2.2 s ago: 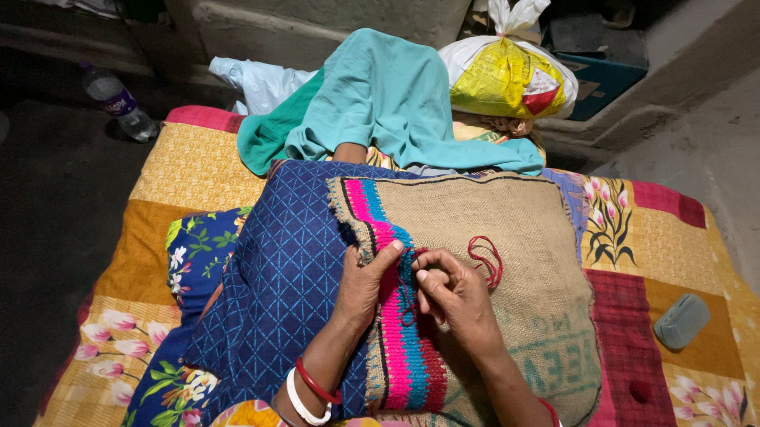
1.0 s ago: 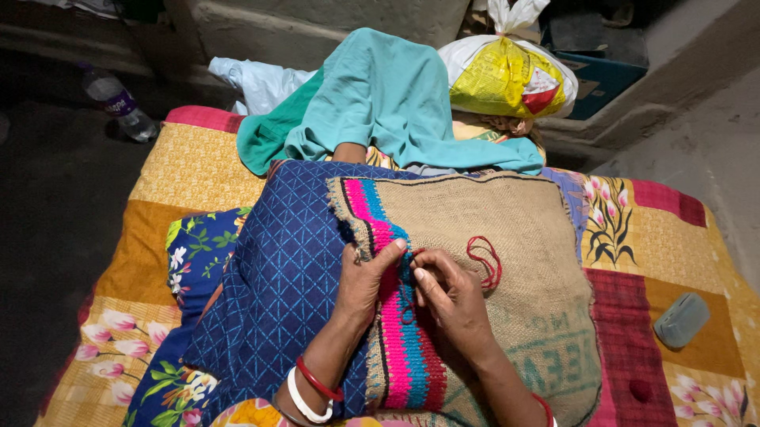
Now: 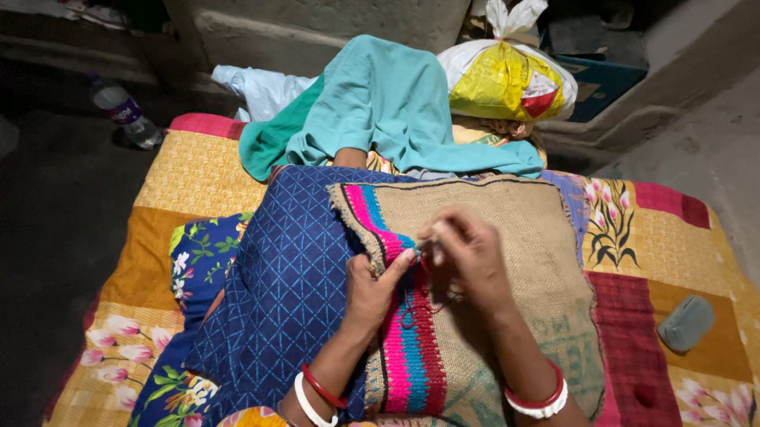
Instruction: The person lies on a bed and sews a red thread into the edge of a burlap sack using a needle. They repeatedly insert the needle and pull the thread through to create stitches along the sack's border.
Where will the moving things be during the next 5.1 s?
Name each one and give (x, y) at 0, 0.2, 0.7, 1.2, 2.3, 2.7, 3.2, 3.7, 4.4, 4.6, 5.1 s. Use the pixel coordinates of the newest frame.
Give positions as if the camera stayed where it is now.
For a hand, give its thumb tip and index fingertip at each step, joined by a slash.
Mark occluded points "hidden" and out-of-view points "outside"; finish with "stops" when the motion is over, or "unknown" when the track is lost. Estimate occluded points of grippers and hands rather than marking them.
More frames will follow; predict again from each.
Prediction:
red thread: (448, 282) (466, 248) (443, 237) (473, 213) (462, 216) (454, 217) (452, 214) (459, 217) (449, 219) (451, 222) (455, 225)
sewing needle: (424, 243) (425, 238) (429, 224) hidden hidden hidden hidden hidden hidden hidden hidden
left hand: (410, 254)/(406, 260) (406, 255)/(402, 266) (395, 245)/(392, 246) (396, 245)/(398, 249) (399, 247)/(400, 250) (400, 246)/(399, 246) (400, 247)/(399, 247) (400, 246)/(401, 247) (400, 246)/(400, 249) (395, 244)/(397, 244) (392, 242)/(393, 239)
right hand: (440, 229)/(435, 230) (626, 162)/(622, 165) (426, 249)/(426, 246) (529, 202)/(534, 185) (425, 253)/(423, 241) (465, 218)/(461, 202) (442, 231)/(442, 226) (427, 248)/(428, 242) (463, 217)/(462, 216) (480, 212)/(473, 198) (433, 276)/(425, 274)

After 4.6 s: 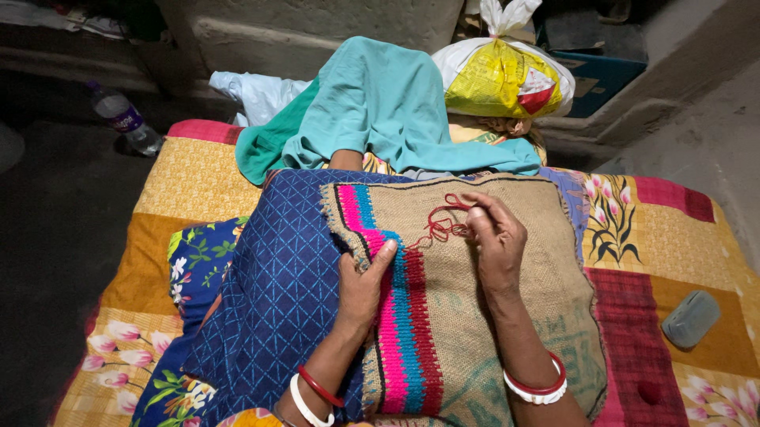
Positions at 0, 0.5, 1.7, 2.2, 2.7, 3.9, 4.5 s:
sewing needle: hidden hidden (407, 266) (406, 263) (406, 263) hidden (412, 246)
left hand: (391, 244)/(393, 244) (387, 242)/(389, 239) (388, 246)/(388, 242) (386, 246)/(386, 236) (385, 245)/(385, 235) (387, 246)/(385, 233) (411, 262)/(404, 249)
right hand: (476, 211)/(468, 197) (428, 275)/(421, 274) (416, 268)/(409, 268) (413, 270)/(408, 267) (415, 274)/(407, 269) (414, 266)/(419, 257) (413, 240)/(414, 244)

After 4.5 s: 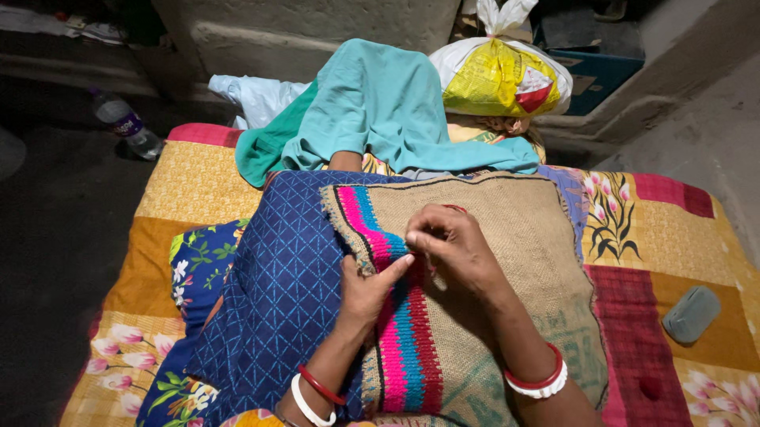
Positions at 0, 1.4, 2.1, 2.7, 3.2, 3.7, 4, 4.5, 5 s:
red thread: (454, 210) (450, 225) (425, 231) (433, 226) (432, 232) (424, 232) (424, 229) (430, 228) (441, 216)
right hand: (410, 238)/(411, 242) (514, 193)/(514, 194) (433, 245)/(424, 230) (451, 216)/(452, 218) (491, 204)/(488, 194) (420, 246)/(416, 234) (429, 233)/(430, 231) (444, 225)/(436, 215) (451, 211)/(450, 209)

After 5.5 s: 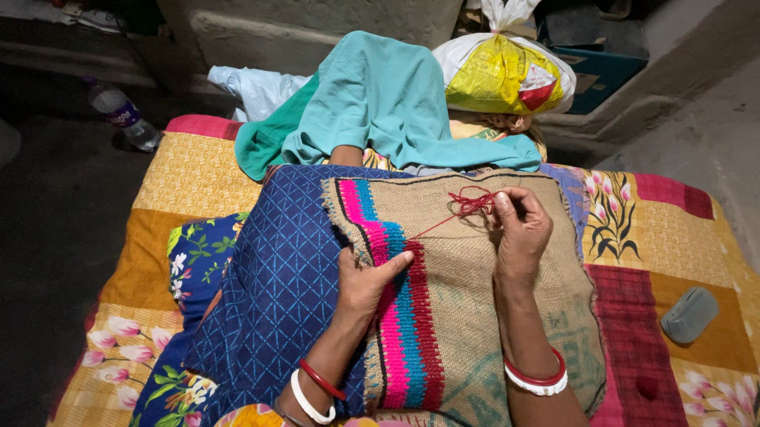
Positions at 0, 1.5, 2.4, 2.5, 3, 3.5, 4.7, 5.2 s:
red thread: (470, 204) (450, 233) (450, 232) (450, 233) (450, 232) (449, 231) (440, 227) (435, 231)
left hand: (409, 256)/(397, 242) (391, 243)/(392, 230) (390, 242)/(388, 228) (390, 242)/(388, 229) (391, 242)/(391, 228) (390, 242)/(390, 230) (406, 252)/(391, 235) (390, 243)/(386, 225)
right hand: (500, 194)/(498, 195) (420, 268)/(414, 265) (422, 265)/(414, 261) (420, 268)/(414, 263) (420, 264)/(413, 261) (412, 278)/(413, 257) (502, 161)/(500, 164) (466, 220)/(459, 205)

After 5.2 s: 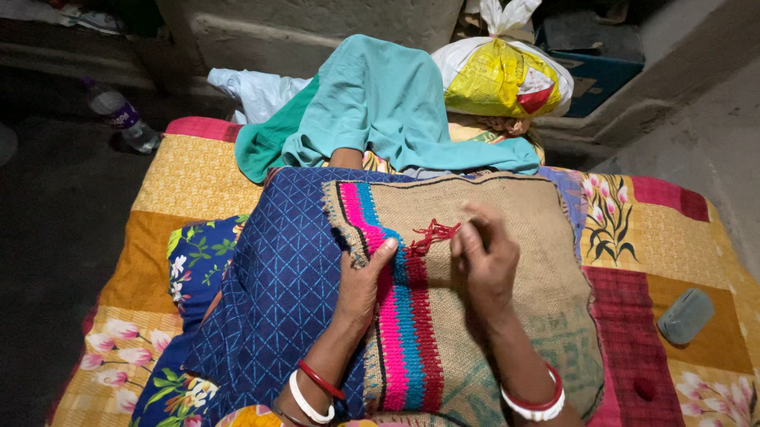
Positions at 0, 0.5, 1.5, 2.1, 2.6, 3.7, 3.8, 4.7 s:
sewing needle: hidden hidden hidden hidden (459, 225) (409, 264) stops
left hand: (391, 244)/(387, 227) (395, 242)/(394, 240) (404, 250)/(404, 251) (395, 242)/(398, 244) (395, 243)/(393, 243) (398, 243)/(396, 243) (399, 245)/(397, 245) (400, 244)/(398, 249)
right hand: (466, 222)/(460, 207) (418, 249)/(425, 243) (416, 256)/(422, 248) (419, 248)/(422, 244) (457, 239)/(437, 229) (417, 275)/(411, 272) (415, 273)/(409, 270) (415, 268)/(408, 267)

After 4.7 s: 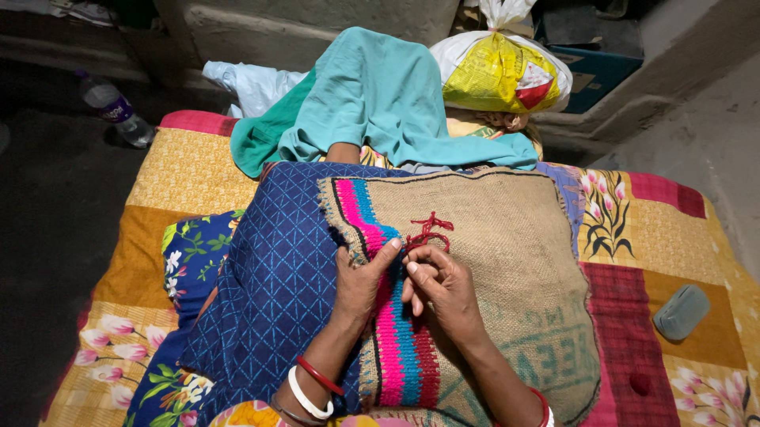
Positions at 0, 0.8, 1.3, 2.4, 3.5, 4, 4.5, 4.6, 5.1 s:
red thread: (430, 232) (432, 231) (431, 229) (425, 230) (449, 234) (453, 229) (440, 223) (441, 223) (452, 225)
sewing needle: (404, 256) (407, 255) (428, 249) (442, 222) hidden hidden hidden hidden hidden
left hand: (396, 241)/(394, 246) (399, 242)/(398, 243) (401, 245)/(395, 237) (395, 240)/(393, 236) (409, 250)/(399, 248) stops
right hand: (411, 265)/(404, 263) (410, 266)/(405, 263) (430, 261)/(430, 259) (435, 232)/(433, 232) (609, 203)/(619, 189) (589, 207)/(583, 199) (434, 246)/(435, 235) (437, 246)/(435, 239) (499, 217)/(495, 222)

